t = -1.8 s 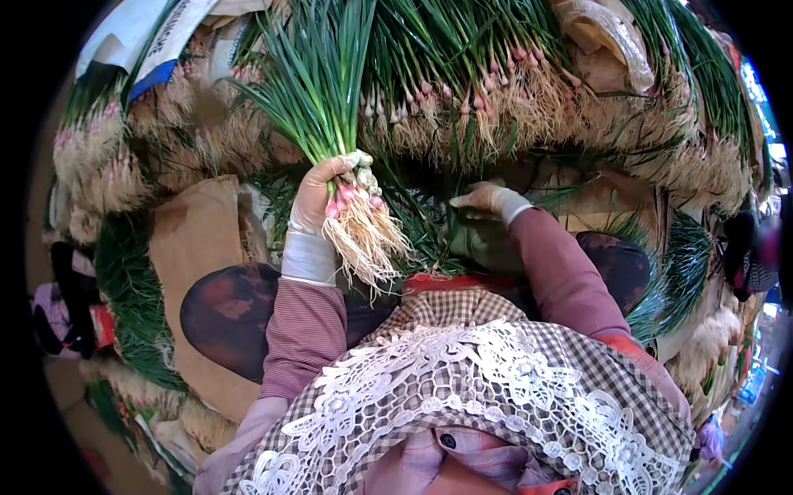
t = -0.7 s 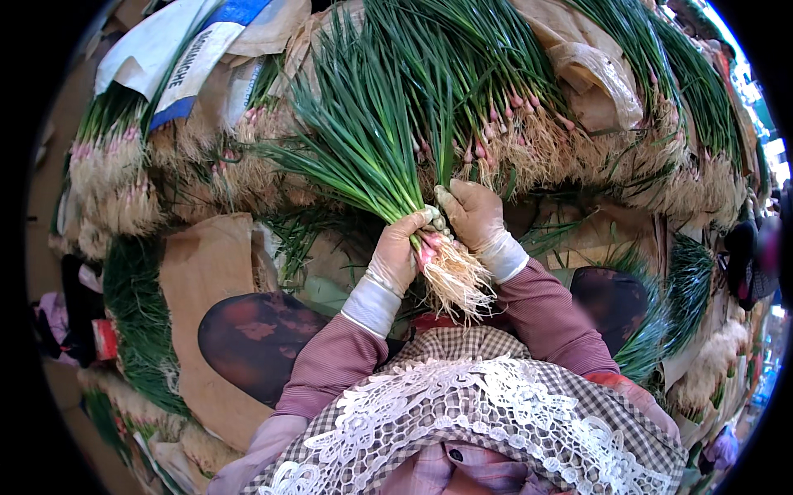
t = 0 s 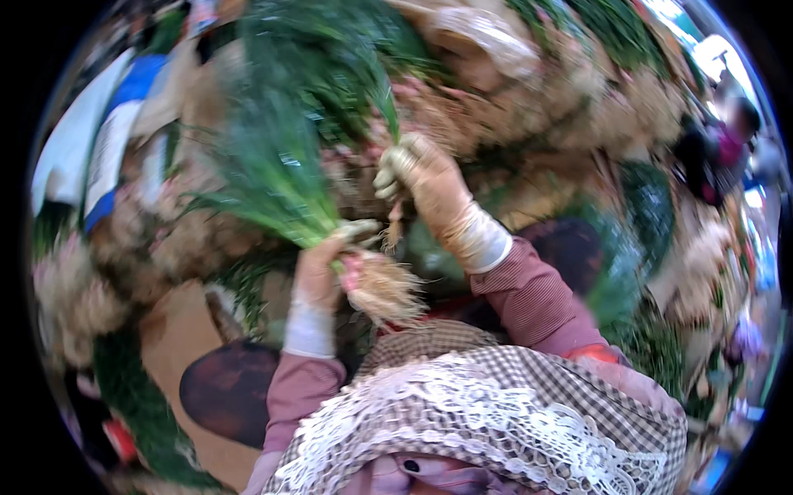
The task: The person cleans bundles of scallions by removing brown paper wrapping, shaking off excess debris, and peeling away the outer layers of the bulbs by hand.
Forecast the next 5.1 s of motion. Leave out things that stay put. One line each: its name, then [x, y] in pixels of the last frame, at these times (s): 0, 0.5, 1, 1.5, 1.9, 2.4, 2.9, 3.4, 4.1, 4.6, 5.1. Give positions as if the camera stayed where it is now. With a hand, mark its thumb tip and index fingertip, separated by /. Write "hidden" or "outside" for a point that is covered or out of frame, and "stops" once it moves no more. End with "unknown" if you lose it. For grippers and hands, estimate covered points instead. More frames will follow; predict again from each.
large bunch of scallions: [312, 223] [270, 210] [257, 218] [300, 218] [296, 218] [314, 221] [302, 222] [298, 227] [306, 216] [305, 209] [318, 202]
left hand: [344, 229]/[359, 230] [284, 210]/[302, 204] [283, 224]/[297, 213] [322, 224]/[339, 217] [315, 229]/[342, 214] [342, 226]/[357, 218] [320, 236]/[337, 228] [324, 237]/[344, 222] [327, 232]/[347, 214] [325, 224]/[346, 211] [339, 221]/[355, 218]
right hand: [411, 153]/[401, 159] [612, 267]/[615, 266] [387, 148]/[389, 137] [365, 221]/[371, 210] [377, 164]/[384, 158] [379, 249]/[381, 243] [385, 248]/[389, 245] [367, 174]/[378, 175] [378, 216]/[383, 201] [394, 139]/[397, 140] [359, 189]/[365, 186]

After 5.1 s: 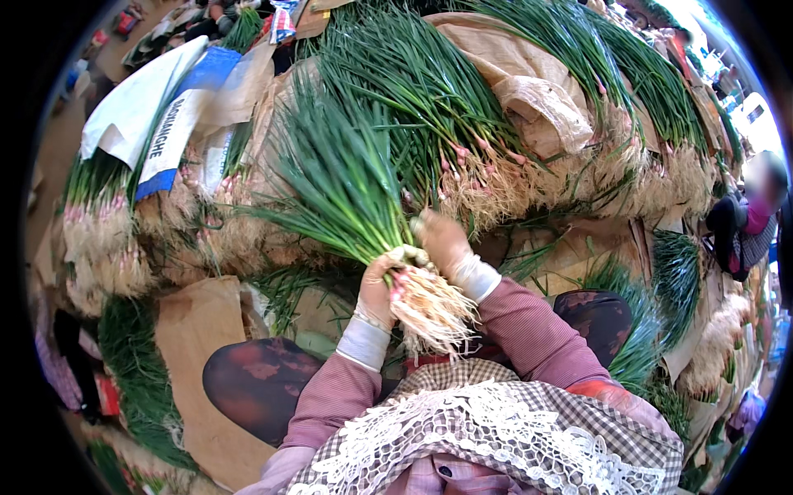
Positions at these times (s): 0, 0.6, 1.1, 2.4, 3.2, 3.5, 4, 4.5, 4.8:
large bunch of scallions: [378, 235] [363, 228] [383, 237] [377, 230] [347, 233] [327, 224] [347, 241] [352, 242] [346, 241]
left hand: [394, 256]/[409, 256] [383, 248]/[404, 244] [406, 251]/[422, 249] [392, 244]/[416, 236] [350, 253]/[370, 248] [330, 240]/[347, 238] [369, 253]/[383, 252] [365, 256]/[380, 253] [352, 257]/[369, 254]
right hand: [414, 229]/[419, 228] [458, 164]/[462, 157] [431, 233]/[437, 232] [429, 251]/[430, 243] [427, 296]/[428, 290] [465, 166]/[470, 160] [422, 222]/[435, 225] [411, 260]/[417, 249] [433, 196]/[446, 190]

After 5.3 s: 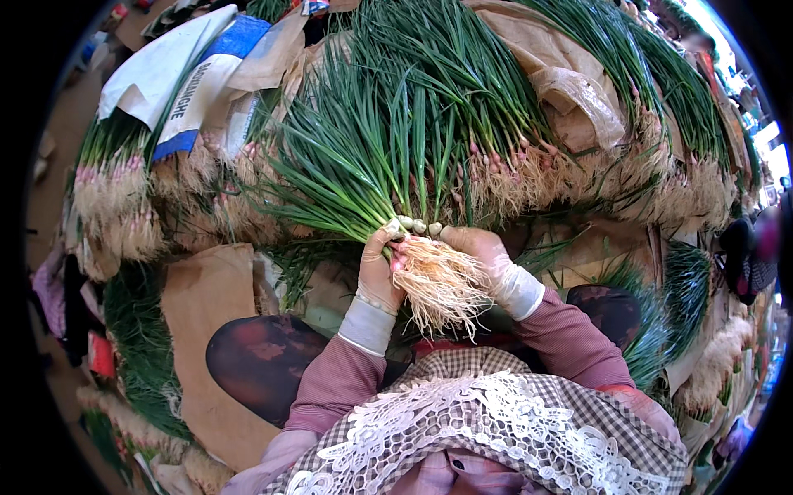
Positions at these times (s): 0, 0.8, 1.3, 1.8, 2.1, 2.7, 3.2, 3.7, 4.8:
large bunch of scallions: [384, 210] [383, 216] [387, 224] [391, 227] [391, 223] [303, 194] [353, 191] [353, 204] [368, 214]
single scallion: hidden hidden [457, 165] [456, 182] [486, 168] hidden hidden hidden hidden
left hand: [385, 229]/[398, 226] [393, 230]/[407, 228] [404, 237]/[426, 235] [409, 241]/[426, 240] [409, 236]/[426, 233] [281, 217]/[308, 214] [366, 208]/[378, 209] [362, 216]/[388, 212] [385, 226]/[407, 219]
right hand: [443, 231]/[446, 233] [429, 243]/[431, 244] [450, 194]/[452, 202] [449, 193]/[455, 201] [493, 195]/[487, 202] [621, 342]/[624, 344] [515, 139]/[521, 134] [510, 141]/[517, 139] [490, 171]/[504, 163]

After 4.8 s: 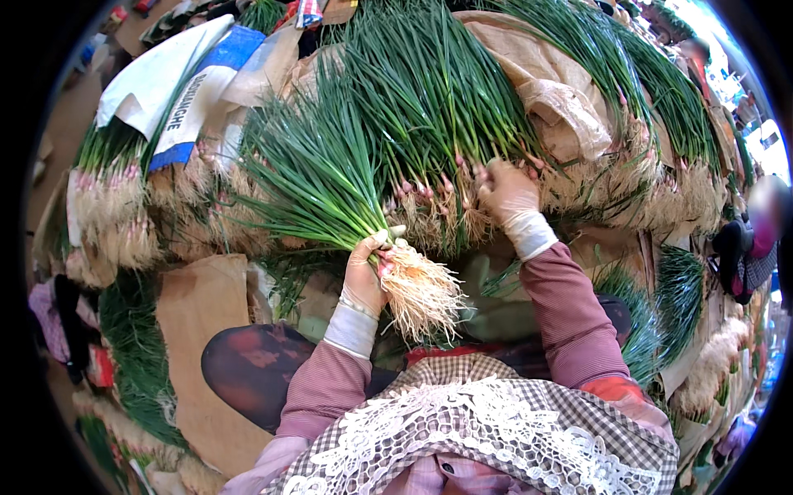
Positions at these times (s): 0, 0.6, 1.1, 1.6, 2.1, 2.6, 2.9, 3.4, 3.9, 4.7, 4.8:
large bunch of scallions: [359, 225] [363, 229] [353, 225] [353, 231] [343, 236] [297, 239] [304, 236] [317, 238] [364, 223] [379, 217] [373, 222]
left hand: [376, 238]/[398, 230] [371, 245]/[390, 242] [363, 238]/[398, 233] [355, 241]/[380, 235] [338, 247]/[376, 221] [284, 266]/[320, 254] [300, 257]/[331, 250] [320, 255]/[367, 227] [376, 234]/[407, 224] [392, 228]/[410, 229] [387, 234]/[406, 234]
right hand: [480, 182]/[494, 174] [432, 238]/[439, 235] [444, 190]/[446, 186] [400, 198]/[385, 215] [400, 199]/[411, 189] [376, 223]/[384, 216] [341, 208]/[347, 188] [401, 266]/[405, 262] [453, 179]/[469, 164] [463, 221]/[460, 212] [443, 219]/[449, 207]

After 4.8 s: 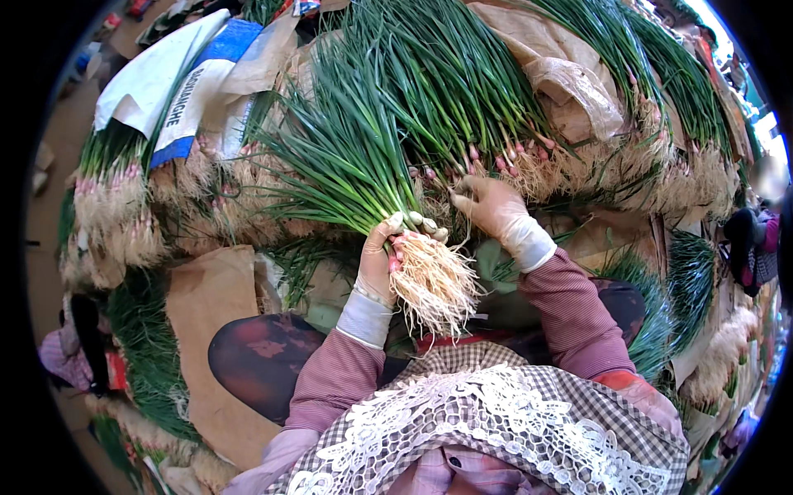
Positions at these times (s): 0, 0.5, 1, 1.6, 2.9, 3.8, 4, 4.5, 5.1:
large bunch of scallions: [380, 207] [370, 210] [374, 211] [390, 209] [380, 211] [364, 219] [388, 200] [464, 135] [169, 368]
left hand: [396, 219]/[415, 218] [365, 218]/[399, 215] [376, 218]/[412, 216] [389, 218]/[408, 227] [373, 210]/[416, 198] [361, 236]/[407, 228] [383, 217]/[432, 199] [460, 203]/[492, 168] [185, 352]/[187, 333]
right hand: [453, 202]/[458, 190] [431, 221]/[440, 211] [487, 114]/[488, 122] [427, 202]/[430, 211] [452, 276]/[456, 268] [444, 179]/[447, 159] [474, 206]/[471, 195] [526, 308]/[535, 180] [419, 147]/[412, 153]

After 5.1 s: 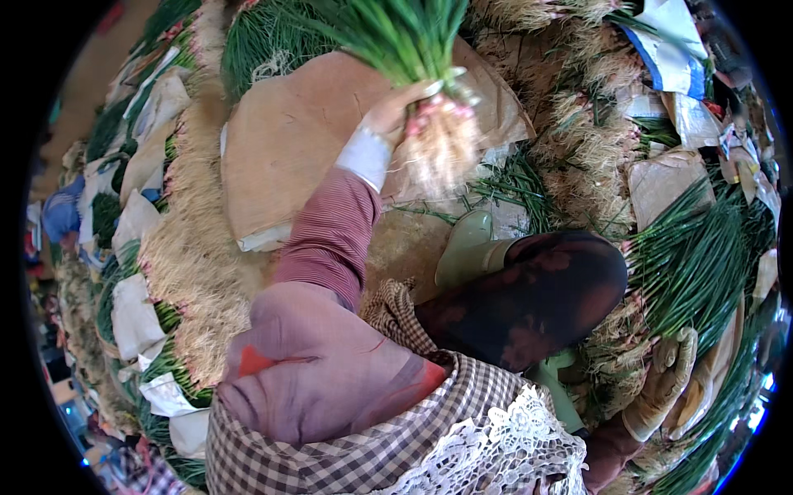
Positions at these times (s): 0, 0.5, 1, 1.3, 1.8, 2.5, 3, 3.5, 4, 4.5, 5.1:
large bunch of scallions: [424, 68] [406, 147] [598, 194] stops
small bunch of scallions: hidden hidden hidden hidden [659, 340] [614, 295] [619, 308] [662, 317] [651, 303] [629, 302] [626, 281]
left hand: [435, 85]/[452, 82] [414, 174]/[417, 189] [404, 64]/[374, 33] [696, 249]/[711, 229] [607, 318]/[598, 331] [600, 310]/[601, 318] [587, 344]/[582, 347] [639, 344]/[640, 351] [636, 345]/[628, 360] [618, 334]/[610, 350] [612, 321]/[609, 331]
right hand: [686, 341]/[681, 335] [654, 333]/[646, 327] [600, 343]/[602, 342] [615, 355]/[622, 360] [640, 362]/[637, 361] [670, 361]/[663, 359] [595, 336]/[592, 334] [621, 347]/[627, 346] [635, 367]/[635, 368] [624, 362]/[622, 356] [639, 360]/[640, 355]

